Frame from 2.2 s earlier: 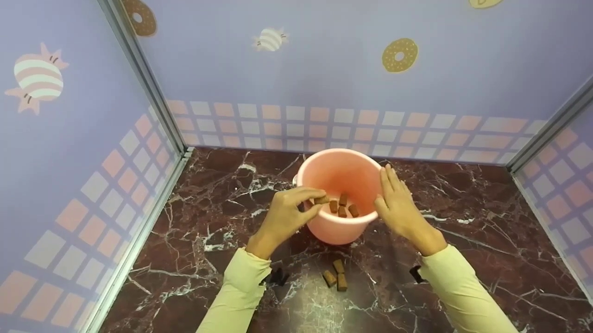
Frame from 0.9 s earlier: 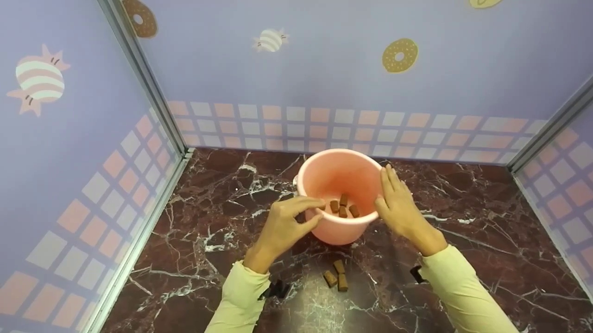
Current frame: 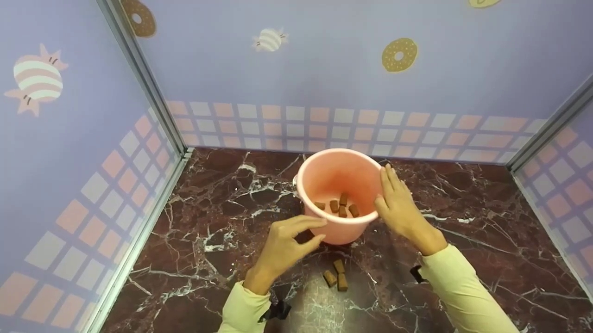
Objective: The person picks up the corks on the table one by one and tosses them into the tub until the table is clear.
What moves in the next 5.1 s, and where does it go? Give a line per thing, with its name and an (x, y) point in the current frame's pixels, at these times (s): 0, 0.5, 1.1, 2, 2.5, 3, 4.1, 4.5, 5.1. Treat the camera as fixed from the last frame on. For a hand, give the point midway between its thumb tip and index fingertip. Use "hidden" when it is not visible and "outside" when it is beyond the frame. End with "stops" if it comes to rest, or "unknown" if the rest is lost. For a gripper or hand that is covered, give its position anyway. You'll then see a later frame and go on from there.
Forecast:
left hand: (322, 227) (323, 236) (326, 249) (331, 262) (333, 270) (333, 272) (329, 276) stops

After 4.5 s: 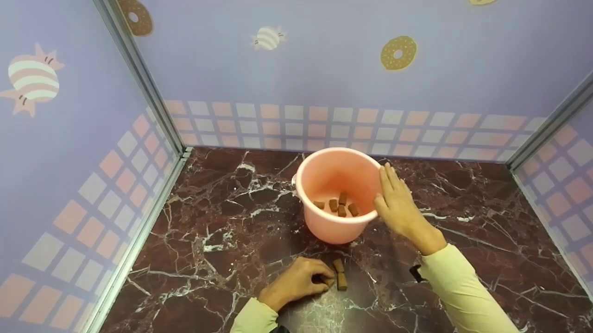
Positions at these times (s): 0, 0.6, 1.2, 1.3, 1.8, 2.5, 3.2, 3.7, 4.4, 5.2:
brown cork: (329, 279) (328, 280) (328, 279) (328, 279) (324, 276) (325, 274) (324, 265) (323, 260) (323, 242) (324, 222)
left hand: (328, 279) (329, 279) (329, 278) (329, 277) (326, 276) (326, 270) (326, 262) (325, 256) (325, 239) (327, 219)

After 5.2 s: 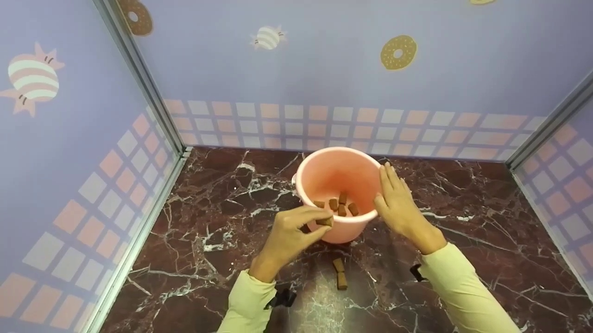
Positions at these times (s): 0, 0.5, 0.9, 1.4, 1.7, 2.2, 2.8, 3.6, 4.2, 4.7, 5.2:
brown cork: (324, 221) (324, 210) (325, 202) (322, 193) (322, 189) (321, 185) (319, 182) (318, 181) (325, 208) hidden hidden
left hand: (327, 219) (328, 208) (328, 200) (325, 190) (325, 185) (323, 180) (322, 178) (321, 176) (322, 175) (322, 177) (325, 182)

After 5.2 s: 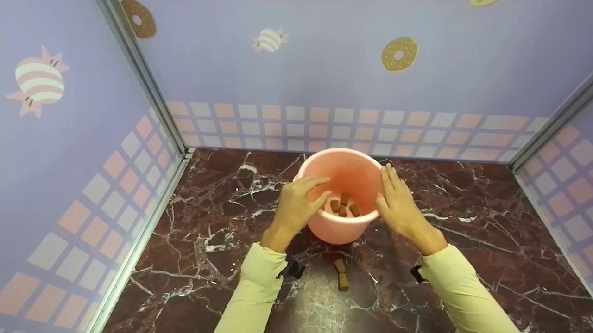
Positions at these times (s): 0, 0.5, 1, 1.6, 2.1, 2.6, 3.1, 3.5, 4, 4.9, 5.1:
left hand: (326, 183) (325, 189) (321, 195) (314, 206) (312, 218) (316, 232) (327, 250) (333, 260) (336, 265) (343, 268) (343, 269)

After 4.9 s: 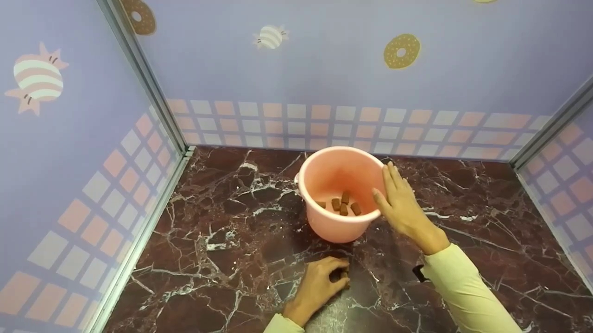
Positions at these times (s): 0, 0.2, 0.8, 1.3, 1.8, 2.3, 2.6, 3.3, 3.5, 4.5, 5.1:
brown cork: (345, 277) (345, 277) (344, 278) (344, 279) (345, 281) (346, 282) (347, 283) (348, 284) (347, 283) (343, 272) (342, 262)

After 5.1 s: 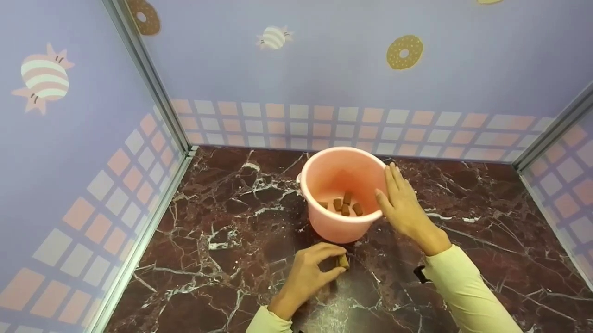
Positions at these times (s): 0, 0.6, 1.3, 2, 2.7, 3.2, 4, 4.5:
brown cork: (343, 262) (342, 253) (339, 233) (335, 212) (333, 204) (332, 200) hidden hidden
left hand: (342, 257) (342, 248) (338, 229) (333, 210) (332, 201) (331, 196) stops

